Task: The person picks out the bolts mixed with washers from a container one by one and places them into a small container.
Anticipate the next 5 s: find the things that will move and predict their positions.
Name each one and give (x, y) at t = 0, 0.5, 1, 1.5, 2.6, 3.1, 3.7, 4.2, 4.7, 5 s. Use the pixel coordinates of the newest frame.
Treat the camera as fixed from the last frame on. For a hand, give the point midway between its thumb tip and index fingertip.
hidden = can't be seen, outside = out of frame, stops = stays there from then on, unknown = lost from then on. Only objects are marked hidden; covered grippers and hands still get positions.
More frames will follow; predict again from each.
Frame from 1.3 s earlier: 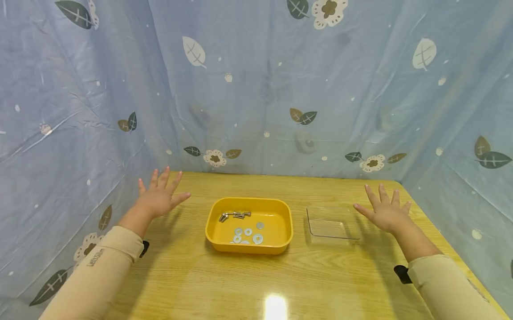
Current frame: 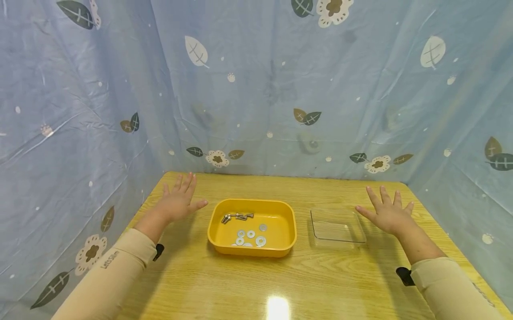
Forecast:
left hand: (200, 188) (213, 205) (218, 216) unknown

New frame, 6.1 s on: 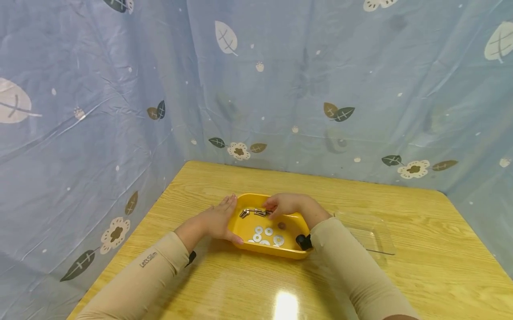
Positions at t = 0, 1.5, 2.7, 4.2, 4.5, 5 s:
right hand: (266, 214) (267, 221) (271, 228) stops

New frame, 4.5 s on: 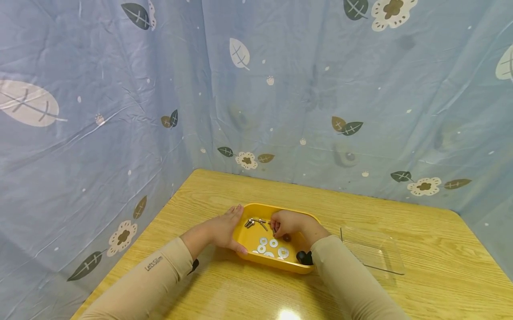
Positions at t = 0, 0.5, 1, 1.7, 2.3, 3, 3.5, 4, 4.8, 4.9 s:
short silver bolt: (274, 229) (274, 232) (273, 224) (296, 207) (339, 201) (373, 216) (382, 226) (381, 234) (380, 239) (380, 240)
right hand: (276, 235) (277, 237) (274, 227) (296, 211) (339, 206) (375, 220) (385, 230) (384, 238) (382, 242) (382, 243)

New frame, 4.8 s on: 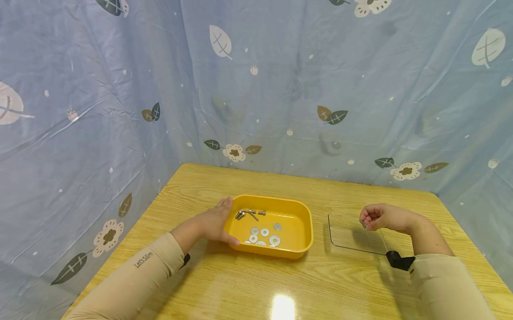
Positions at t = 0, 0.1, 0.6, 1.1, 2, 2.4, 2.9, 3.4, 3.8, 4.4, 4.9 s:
short silver bolt: (364, 225) (364, 225) (352, 249) (352, 249) (352, 249) hidden hidden hidden hidden hidden hidden
right hand: (367, 227) (367, 227) (368, 226) (362, 216) (317, 192) (291, 195) (271, 201) (264, 204) (265, 206) (266, 219) (265, 218)

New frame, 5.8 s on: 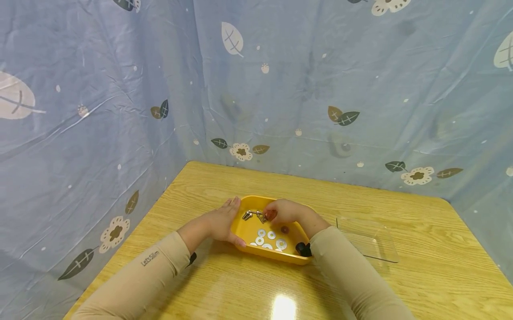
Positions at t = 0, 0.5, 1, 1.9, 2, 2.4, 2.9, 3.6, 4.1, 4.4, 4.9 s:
short silver bolt: (265, 217) (265, 217) (266, 218) (266, 218) (267, 218) (268, 212) (282, 198) (325, 195) (346, 203) (353, 208) (354, 215)
thin silver bolt: (261, 219) (261, 219) (261, 219) (265, 220) (265, 220) (267, 221) (273, 221) stops
right hand: (268, 222) (266, 222) (268, 225) (269, 225) (269, 224) (269, 214) (283, 202) (328, 199) (350, 206) (356, 211) (357, 218)

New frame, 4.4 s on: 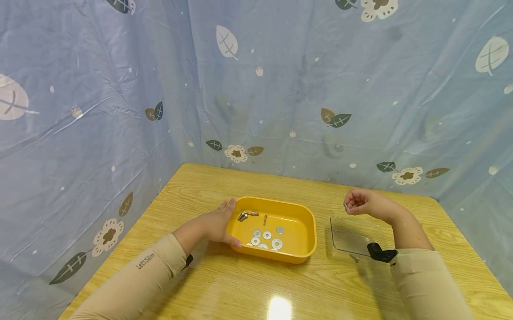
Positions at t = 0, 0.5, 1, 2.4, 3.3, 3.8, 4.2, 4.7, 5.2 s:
short silver bolt: (346, 207) (347, 214) (348, 220) (352, 247) hidden hidden hidden hidden hidden
right hand: (349, 210) (350, 217) (351, 223) (345, 210) (292, 198) (278, 205) (273, 210) (273, 223) (267, 226)

